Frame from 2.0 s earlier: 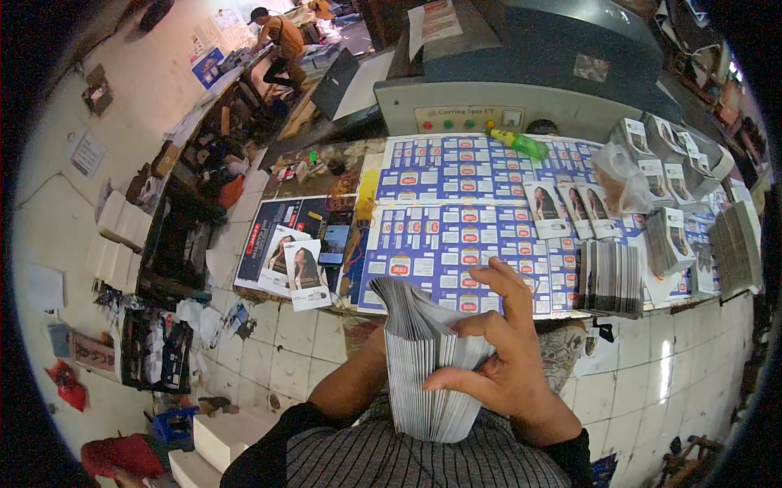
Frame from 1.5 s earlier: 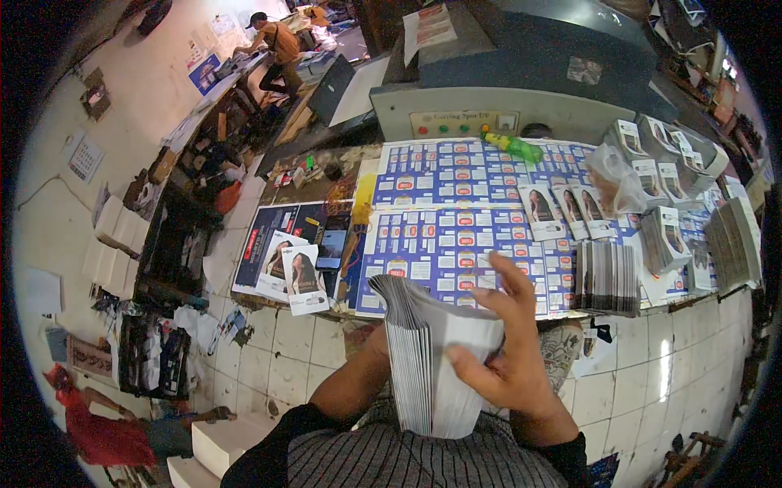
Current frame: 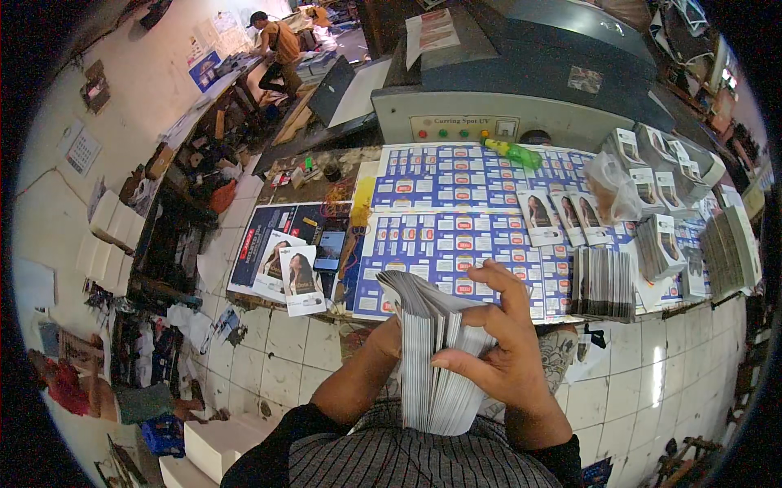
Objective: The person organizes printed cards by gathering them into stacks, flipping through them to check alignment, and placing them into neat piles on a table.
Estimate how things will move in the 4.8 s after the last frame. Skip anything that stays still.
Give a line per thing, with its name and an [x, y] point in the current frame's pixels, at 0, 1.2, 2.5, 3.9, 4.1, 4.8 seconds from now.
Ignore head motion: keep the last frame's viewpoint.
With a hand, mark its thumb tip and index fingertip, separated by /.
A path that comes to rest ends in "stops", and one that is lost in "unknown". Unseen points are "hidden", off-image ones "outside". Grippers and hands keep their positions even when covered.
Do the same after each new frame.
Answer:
left hand: [429, 286]/[466, 272] [436, 335]/[463, 281] [433, 339]/[461, 285] [426, 335]/[462, 285] [430, 342]/[461, 288] [431, 337]/[453, 291]
right hand: [434, 361]/[462, 320] [459, 339]/[466, 313] [452, 340]/[466, 312] [437, 355]/[464, 320] [436, 355]/[462, 323] [442, 343]/[457, 311]

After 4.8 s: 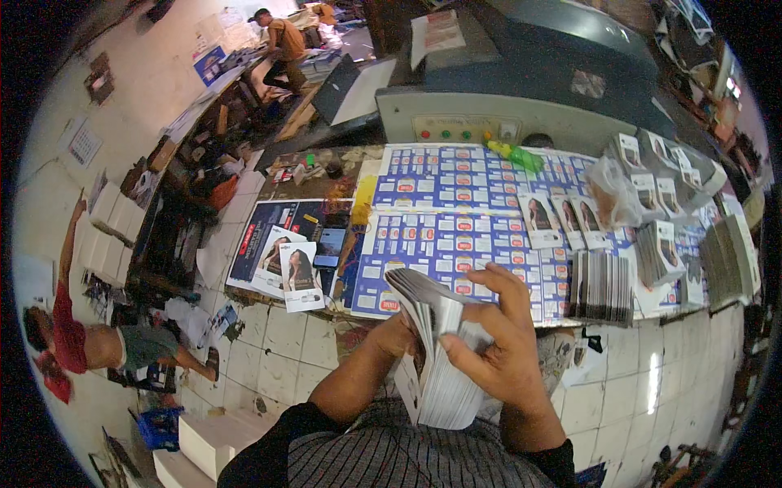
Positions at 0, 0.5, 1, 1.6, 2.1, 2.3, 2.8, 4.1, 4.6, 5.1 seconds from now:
thick stack of printed cards: [440, 349] [436, 304] [430, 304] [450, 301] [473, 290] [474, 284] [468, 284] [485, 293] [479, 308] [464, 281]
thin stack of printed cards: hidden hidden hidden hidden [424, 301] [427, 299] [431, 303] [393, 277] stops
left hand: [434, 337]/[458, 292] [433, 299]/[434, 286] [428, 300]/[430, 295] [430, 295]/[434, 289] [427, 291]/[428, 285] [432, 293]/[436, 285] [438, 297]/[431, 286] [473, 291]/[461, 287] [476, 299]/[476, 285] [456, 295]/[446, 263]
right hand: [446, 343]/[463, 312] [447, 317]/[478, 275] [442, 311]/[450, 287] [456, 306]/[479, 280] [480, 298]/[495, 274] [478, 292]/[491, 270] [470, 294]/[486, 267] [499, 299]/[517, 273] [493, 309]/[504, 284] [474, 296]/[489, 259]

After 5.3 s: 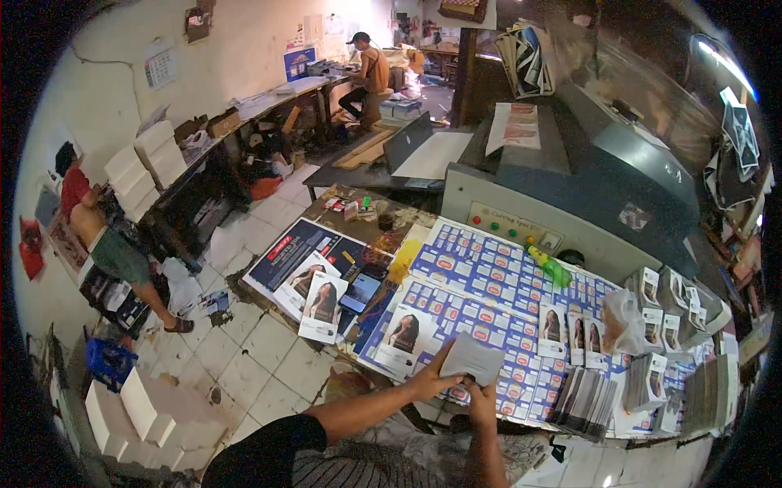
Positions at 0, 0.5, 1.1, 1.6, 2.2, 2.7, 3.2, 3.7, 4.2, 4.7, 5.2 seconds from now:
thick stack of printed cards: [472, 362] [469, 376] [483, 347] [498, 291] [497, 282] [502, 286] stops
thin stack of printed cards: [404, 338] [404, 338] [404, 338] [404, 338] [404, 338] [406, 335] [401, 338] [406, 337] [414, 348] [423, 353] [448, 362]
small pile of portrait cards: [552, 332] [552, 332] [552, 332] [552, 332] [552, 332] [552, 332] [552, 332] [559, 320] [528, 333] [510, 355] [489, 378]
left hand: [460, 376]/[455, 339] [454, 388]/[453, 347] [474, 341]/[471, 326] [491, 283]/[488, 284] [490, 273]/[469, 260] [413, 347]/[415, 325] [385, 363]/[386, 346] [404, 359]/[390, 329] [413, 351]/[401, 333] [423, 343]/[423, 347] [443, 359]/[449, 360]
right hand: [469, 380]/[489, 357] [464, 393]/[477, 374] [499, 368]/[486, 358] [449, 383]/[455, 378] [450, 382]/[455, 376] [561, 344]/[587, 329] [577, 335]/[586, 325] [548, 330]/[562, 315] [524, 352]/[540, 330] [417, 377]/[438, 353] [479, 379]/[488, 362]

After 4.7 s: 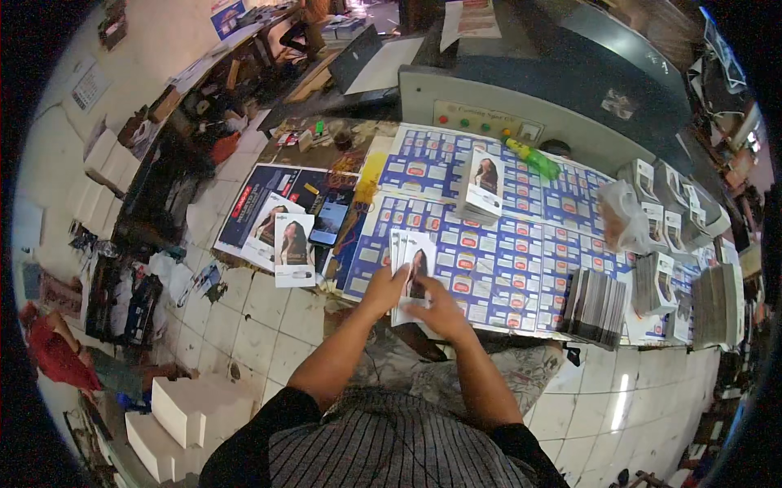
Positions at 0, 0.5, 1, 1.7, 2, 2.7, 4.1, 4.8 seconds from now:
thin stack of printed cards: [409, 273] [437, 279] [437, 284] [438, 283] [442, 285] [446, 288] [427, 286] [411, 274]
small pile of portrait cards: [501, 263] [483, 291] [469, 304] [485, 297] [487, 296] [487, 295] [486, 285] [535, 249]
left hand: [405, 262]/[407, 266] [428, 278]/[436, 277] [434, 286]/[422, 243] [440, 282]/[440, 273] [441, 285]/[449, 264] [454, 300]/[456, 269] [411, 278]/[391, 235] [407, 277]/[408, 261]
right hand: [407, 302]/[424, 270] [474, 292]/[481, 272] [463, 306]/[465, 285] [477, 305]/[473, 282] [484, 304]/[474, 281] [487, 304]/[471, 281] [497, 282]/[496, 274] [434, 282]/[436, 257]

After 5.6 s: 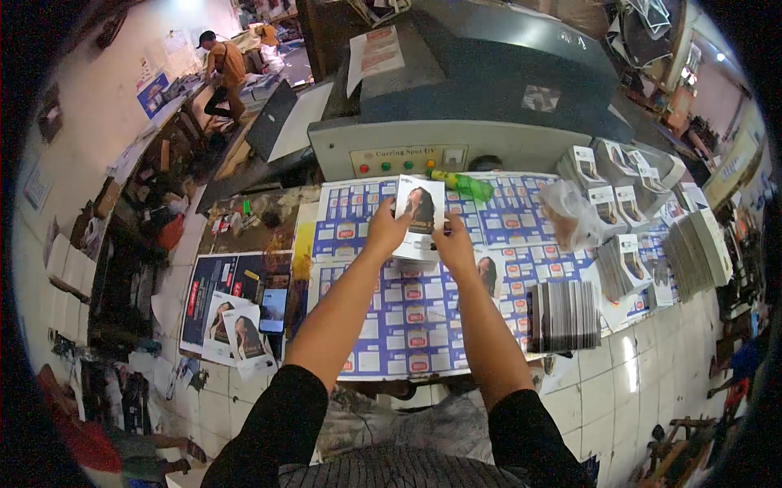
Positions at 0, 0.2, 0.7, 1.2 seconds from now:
thin stack of printed cards: [419, 212] [415, 216] [426, 218] [444, 224]
left hand: [407, 212]/[387, 196] [412, 230]/[399, 221] [415, 226]/[396, 223] [415, 233]/[390, 221]
right hand: [431, 231]/[438, 212] [429, 239]/[436, 223] [426, 242]/[443, 222] [436, 248]/[449, 225]

